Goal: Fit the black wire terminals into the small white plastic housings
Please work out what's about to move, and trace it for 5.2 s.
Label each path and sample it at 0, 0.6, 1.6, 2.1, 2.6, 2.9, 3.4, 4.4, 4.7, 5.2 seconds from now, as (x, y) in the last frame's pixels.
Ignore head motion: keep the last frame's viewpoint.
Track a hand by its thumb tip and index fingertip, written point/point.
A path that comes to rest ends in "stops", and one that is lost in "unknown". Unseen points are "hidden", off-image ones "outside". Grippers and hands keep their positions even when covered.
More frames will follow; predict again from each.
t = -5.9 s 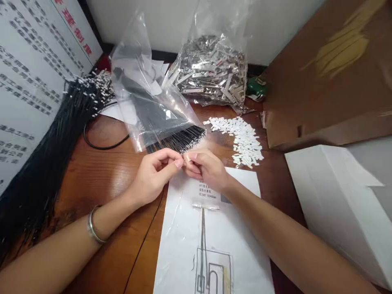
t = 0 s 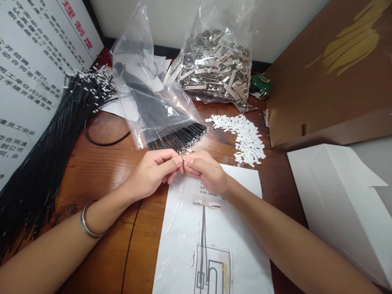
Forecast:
small white plastic housing: hidden (186, 156) (185, 160) (185, 161) (185, 162) (184, 162) (182, 164) (183, 165) (182, 162) (182, 160)
right hand: (184, 161)/(194, 175) (187, 150)/(195, 171) (183, 158)/(194, 174) (185, 160)/(194, 176) (185, 161)/(194, 177) (185, 162)/(194, 178) (182, 162)/(185, 171) (182, 163)/(185, 176) (184, 161)/(187, 173) (184, 158)/(186, 169)

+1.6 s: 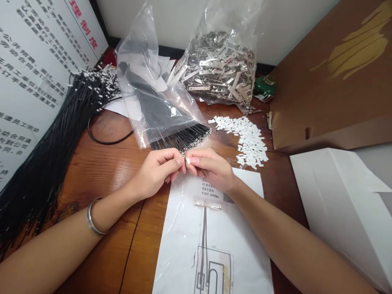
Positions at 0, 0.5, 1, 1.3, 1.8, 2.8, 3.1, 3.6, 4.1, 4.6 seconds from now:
left hand: (185, 161)/(181, 173) (185, 160)/(181, 172) (186, 161)/(182, 173) (186, 162)/(182, 174) (184, 162)/(179, 174) (183, 163)/(179, 176) (186, 160)/(179, 170) (184, 157)/(180, 168) (184, 154)/(179, 163) (184, 156)/(181, 163)
right hand: (187, 159)/(197, 175) (188, 160)/(197, 177) (189, 161)/(197, 177) (188, 163)/(197, 179) (185, 162)/(188, 171) (185, 163)/(188, 176) (187, 161)/(190, 173) (187, 158)/(189, 169) stops

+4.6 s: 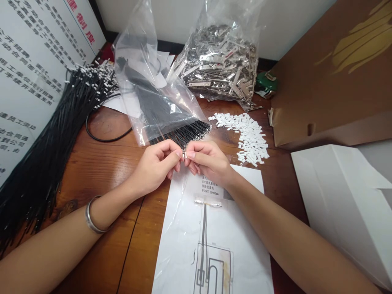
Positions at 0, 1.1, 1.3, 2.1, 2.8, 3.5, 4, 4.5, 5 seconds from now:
left hand: (184, 153)/(180, 160) (184, 152)/(181, 162) (184, 153)/(180, 162) (186, 152)/(180, 163) (190, 153)/(181, 163) (190, 154)/(181, 158) (189, 155)/(181, 158) (193, 156)/(181, 158) (194, 157)/(180, 160)

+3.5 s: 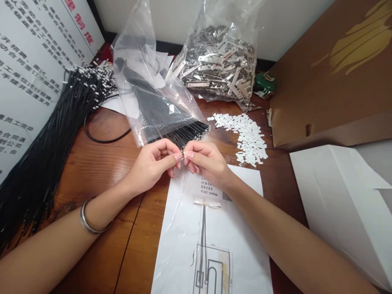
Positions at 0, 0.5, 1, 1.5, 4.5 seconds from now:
black wire with metal terminal: (135, 217) (134, 218) (133, 218) (131, 218) (155, 209)
right hand: (184, 152)/(188, 164) (184, 154)/(188, 165) (183, 155)/(188, 168) (181, 157)/(187, 170) (189, 150)/(189, 138)

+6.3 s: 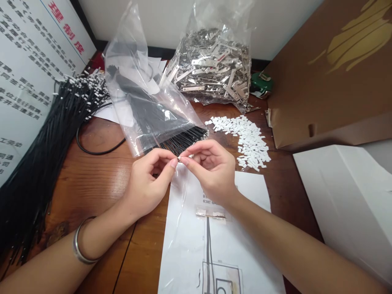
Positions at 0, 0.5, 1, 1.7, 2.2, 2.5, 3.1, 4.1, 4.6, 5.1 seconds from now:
black wire with metal terminal: (134, 230) (133, 230) (132, 230) (133, 229) (134, 228) (134, 226) (138, 221) (151, 223) (112, 218) hidden
small white plastic housing: (179, 158) (179, 159) (179, 157) (179, 158) (179, 157) (179, 159) (179, 160) (180, 156) (128, 114) hidden
left hand: (178, 161)/(177, 163) (175, 159)/(175, 162) (176, 159)/(176, 159) (176, 159)/(176, 163) (176, 158)/(176, 162) (175, 158)/(177, 164) (173, 157)/(175, 165) (179, 162)/(178, 161) (131, 121)/(133, 112) (119, 125)/(114, 113)
right hand: (180, 159)/(189, 153) (177, 158)/(189, 150) (178, 156)/(188, 153) (177, 157)/(187, 152) (181, 158)/(188, 154) (184, 163)/(187, 163) (183, 165)/(184, 166) (185, 156)/(187, 157) (209, 135)/(215, 131) (207, 138)/(210, 134)

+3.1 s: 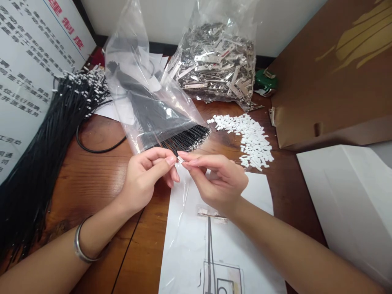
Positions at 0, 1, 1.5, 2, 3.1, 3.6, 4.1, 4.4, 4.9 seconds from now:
black wire with metal terminal: (139, 220) (152, 223) (113, 218) hidden hidden hidden hidden hidden hidden
small white plastic housing: (181, 159) (182, 155) (128, 111) hidden hidden hidden hidden hidden hidden
small white plastic housing: hidden hidden hidden hidden (223, 128) (218, 126) (176, 151) (172, 147) (170, 148)
left hand: (175, 156)/(177, 164) (181, 162)/(180, 160) (132, 119)/(134, 110) (120, 123)/(115, 110) (169, 161)/(165, 160) (164, 161)/(157, 171) (161, 160)/(156, 166) (159, 162)/(156, 169) (162, 164)/(159, 176)
right hand: (185, 164)/(187, 165) (187, 155)/(190, 156) (212, 134)/(218, 129) (209, 136)/(212, 132) (227, 129)/(224, 122) (224, 126)/(220, 127) (179, 150)/(178, 152) (178, 147)/(177, 149) (177, 150)/(172, 152)

